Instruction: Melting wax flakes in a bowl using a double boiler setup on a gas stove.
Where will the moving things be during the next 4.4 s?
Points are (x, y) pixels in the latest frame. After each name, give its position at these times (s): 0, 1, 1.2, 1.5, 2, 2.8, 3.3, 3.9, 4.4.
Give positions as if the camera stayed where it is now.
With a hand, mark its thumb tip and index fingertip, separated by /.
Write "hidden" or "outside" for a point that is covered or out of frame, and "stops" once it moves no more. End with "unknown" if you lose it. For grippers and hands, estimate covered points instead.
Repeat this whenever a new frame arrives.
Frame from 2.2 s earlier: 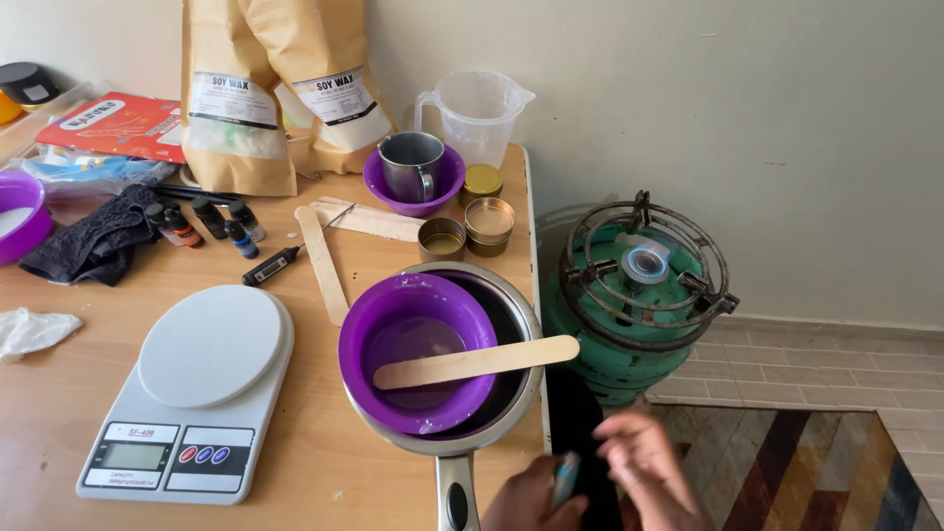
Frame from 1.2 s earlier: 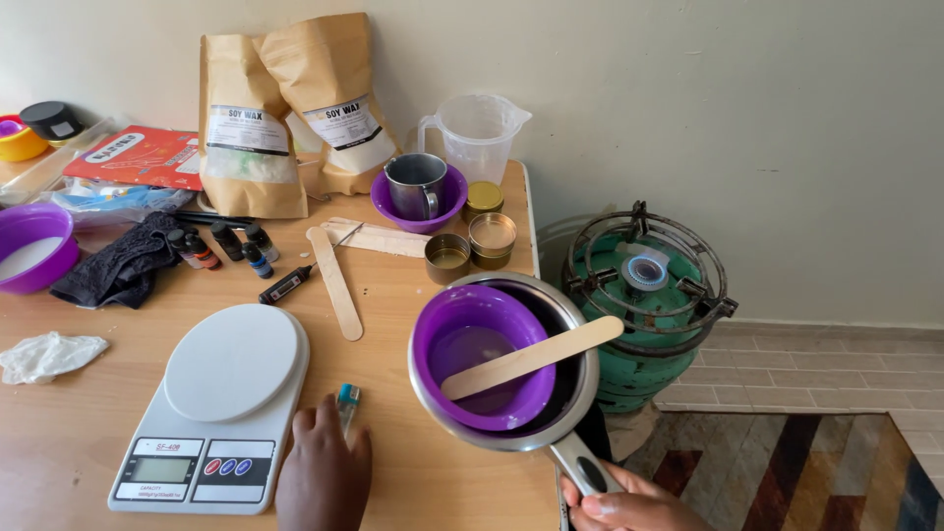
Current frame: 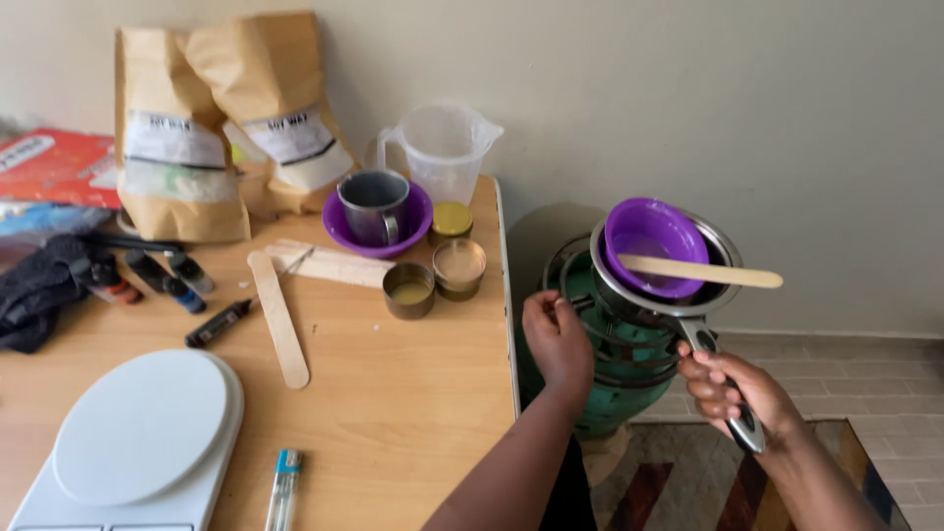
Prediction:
flat wooden stirring stick: (701, 271) (688, 267) (691, 270) (688, 270) (681, 274) (670, 276) stops
left hand: (556, 305)/(557, 299) (581, 307)/(582, 299) stops
right hand: (699, 355)/(686, 350) (691, 357)/(678, 350) (694, 355)/(682, 350) (695, 349)/(681, 343) (690, 349)/(678, 344) (694, 352)/(680, 342) (694, 350)/(679, 339) (693, 352)/(678, 343) (697, 343)/(671, 335)

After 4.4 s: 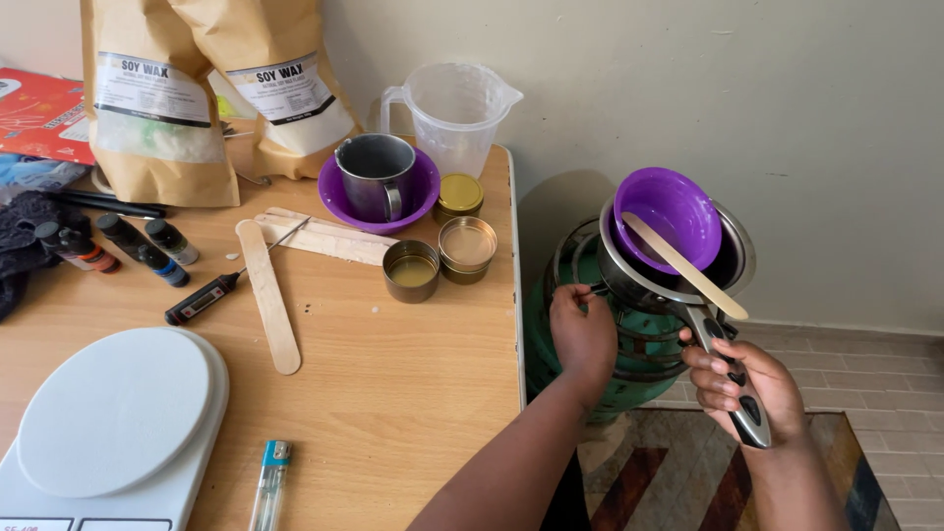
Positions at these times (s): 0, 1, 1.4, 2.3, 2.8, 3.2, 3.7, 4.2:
flat wooden stirring stick: (684, 265) (690, 269) (707, 260) (748, 240) (740, 234) (741, 230) (740, 241) (745, 244)
left hand: (590, 303)/(591, 294) (593, 302)/(596, 297) (594, 301)/(597, 297) (591, 214)/(586, 217) (620, 196)/(614, 206) (620, 205)/(619, 219) (623, 217)/(620, 224) (626, 217)/(625, 224)
right hand: (716, 344)/(687, 334) (763, 301)/(753, 305) (756, 299)/(752, 294) (796, 278)/(793, 256) (778, 254)/(784, 245) (776, 240)/(779, 237) stops

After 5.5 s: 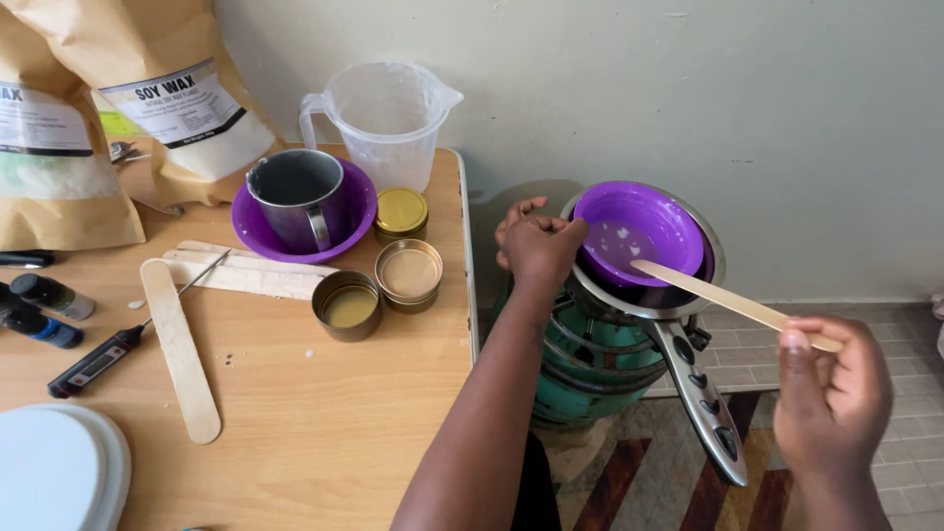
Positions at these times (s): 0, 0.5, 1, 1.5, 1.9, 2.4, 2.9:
flat wooden stirring stick: (736, 304) (742, 272) (790, 294) (817, 298) (730, 242) (703, 256) (748, 270)
right hand: (793, 336)/(798, 328) (826, 296)/(820, 287) (878, 311)/(873, 292) outside/(929, 306) (782, 270)/(780, 250) (749, 277)/(753, 272) (803, 309)/(814, 305)

